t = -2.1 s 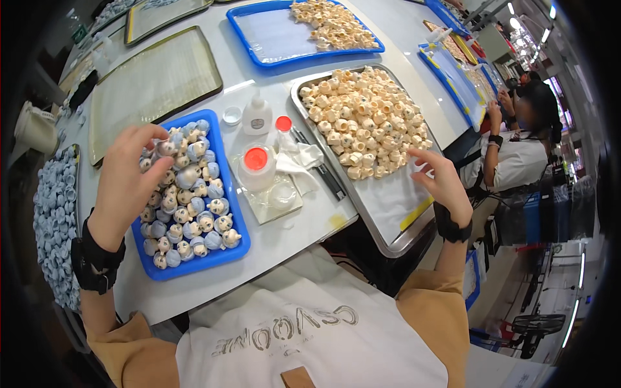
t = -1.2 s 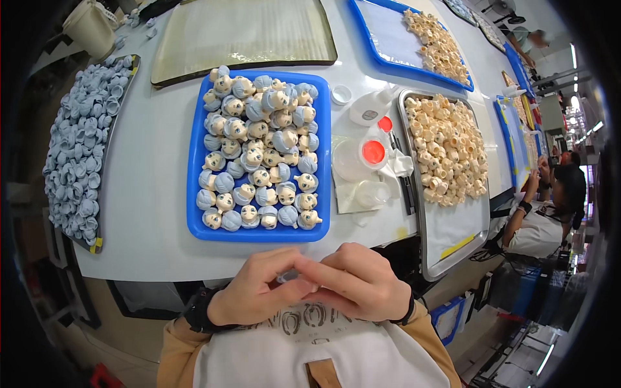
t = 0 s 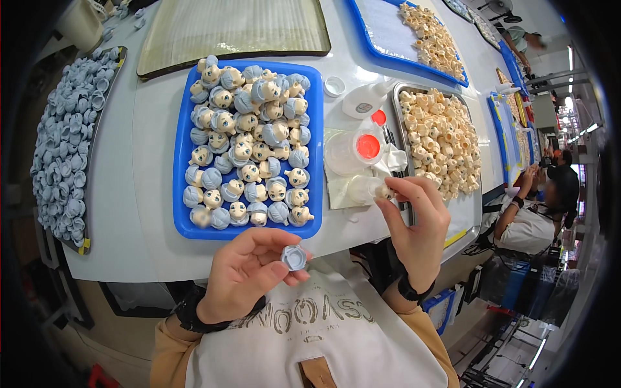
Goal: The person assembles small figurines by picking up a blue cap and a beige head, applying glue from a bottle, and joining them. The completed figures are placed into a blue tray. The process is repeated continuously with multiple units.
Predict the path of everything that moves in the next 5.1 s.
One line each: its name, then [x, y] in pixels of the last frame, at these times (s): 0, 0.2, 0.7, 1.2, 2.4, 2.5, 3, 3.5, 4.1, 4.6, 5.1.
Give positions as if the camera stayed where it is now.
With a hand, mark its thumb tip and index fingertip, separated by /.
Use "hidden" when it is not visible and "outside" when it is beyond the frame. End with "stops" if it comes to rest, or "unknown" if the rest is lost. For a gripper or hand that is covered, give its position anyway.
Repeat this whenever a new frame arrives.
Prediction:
blue cap: [294, 257] [295, 256] [298, 262] [296, 261] [302, 263] [303, 265] [309, 271] [263, 192] [218, 98] hidden hidden
beige doll head: [386, 192] [382, 192] [381, 191] [381, 191] [316, 265] [316, 267] [314, 265] [304, 287] [222, 105] hidden hidden
left hand: [283, 273]/[294, 239] [289, 273]/[297, 237] [287, 279]/[294, 245] [287, 276]/[292, 242] [301, 281]/[301, 245] [301, 284]/[302, 244] [300, 274]/[301, 217] [299, 279]/[304, 238] [221, 113]/[223, 84] [259, 84]/[264, 73] [268, 104]/[275, 79]
right hand: [383, 202]/[392, 183] [381, 201]/[390, 184] [382, 201]/[390, 184] [381, 201]/[388, 184] [316, 281]/[323, 255] [318, 285]/[321, 254] [298, 283]/[313, 248] [290, 303]/[301, 264] [347, 293]/[366, 242] [361, 288]/[376, 247] [368, 285]/[378, 251]

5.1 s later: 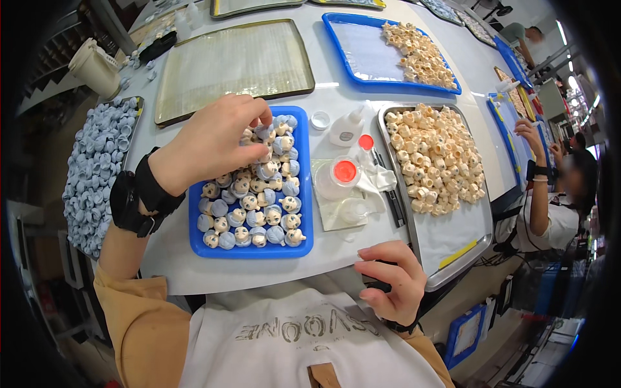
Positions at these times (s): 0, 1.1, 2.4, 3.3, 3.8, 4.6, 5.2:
left hand: [257, 144]/[260, 122] [54, 237]/[60, 229] [111, 212]/[79, 181] [112, 202]/[94, 188] [105, 197]/[93, 188] [65, 219]/[76, 224] [145, 210]/[149, 200]
right hand: [352, 296]/[360, 265] [478, 210]/[483, 192] [475, 218]/[478, 204] [466, 222]/[472, 205] [466, 221]/[471, 204] [467, 226]/[475, 206] [459, 215]/[469, 197]

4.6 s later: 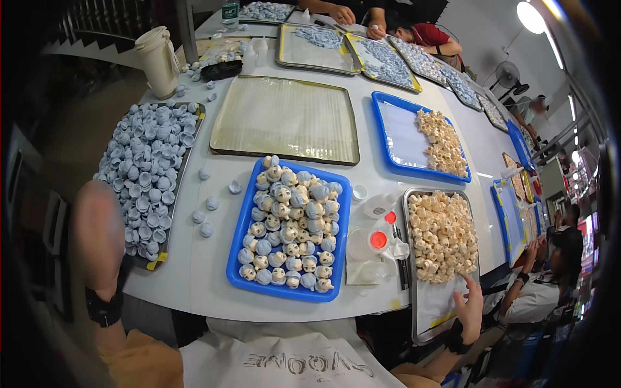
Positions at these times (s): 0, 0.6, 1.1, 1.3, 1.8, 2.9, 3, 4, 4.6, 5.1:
handful of blue caps: hidden [191, 249] [219, 285] [232, 298] [274, 325] [266, 316] [266, 316] [278, 309] [287, 313] [277, 320]
blue cap: hidden hidden hidden hidden [297, 326] [290, 313] [291, 313] [304, 309] [316, 315] [309, 326]
beige doll head: hidden hidden hidden hidden [370, 327] [394, 273] [394, 273] [391, 273] [325, 319] [311, 318]
left hand: [100, 199]/[110, 210] [183, 224]/[193, 217] [208, 257]/[229, 269] [232, 276]/[250, 281] [296, 334]/[312, 315] [290, 325]/[303, 304] [291, 323]/[304, 303] [294, 320]/[305, 297] [313, 324]/[321, 303] [301, 316]/[313, 325]
right hand: [457, 295]/[466, 278] [452, 285]/[462, 270] [455, 283]/[458, 276] [455, 287]/[458, 278] [366, 337]/[369, 331] [397, 284]/[400, 265] [396, 283]/[399, 265] [390, 283]/[398, 271] [330, 328]/[329, 311] [299, 331]/[311, 305]

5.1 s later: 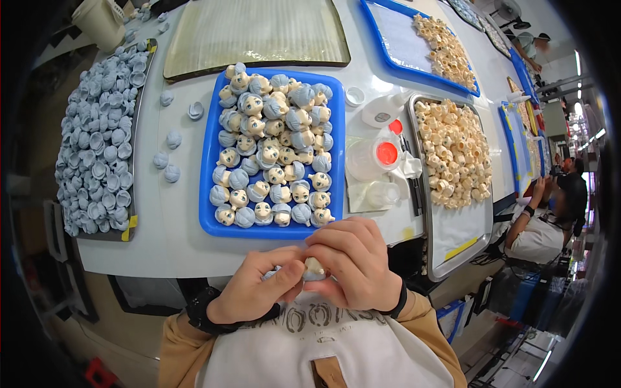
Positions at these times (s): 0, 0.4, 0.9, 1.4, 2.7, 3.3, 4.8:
handful of blue caps: [272, 274] [259, 261] [280, 273] [301, 283] [282, 269] [282, 263] [290, 272]
blue cap: [312, 276] [295, 266] hidden hidden hidden hidden hidden
beige doll head: [313, 266] [298, 256] hidden hidden hidden hidden hidden
beige doll head: hidden hidden hidden [361, 283] [399, 195] [398, 197] [326, 269]
left hand: [300, 266]/[317, 272] [289, 257]/[291, 261] [267, 143]/[261, 124] [336, 299]/[311, 287] [319, 284]/[320, 252] [317, 277]/[315, 236] [330, 293]/[315, 222]
right hand: [301, 285]/[312, 249] [361, 321]/[354, 236] [465, 212]/[470, 198] [361, 295]/[366, 276] [402, 205]/[405, 187] [403, 208]/[412, 195] [327, 297]/[323, 257]

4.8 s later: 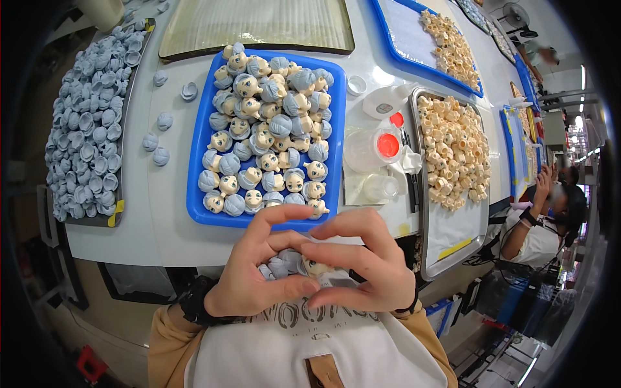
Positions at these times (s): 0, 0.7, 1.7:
blue cap: [303, 265] [325, 283] hidden
beige doll head: [316, 266] [332, 276] [228, 140]
left hand: [319, 292]/[307, 214] [312, 292]/[317, 271] [215, 161]/[220, 127]
right hand: [317, 295]/[314, 253] [305, 295]/[324, 252] [444, 249]/[463, 226]

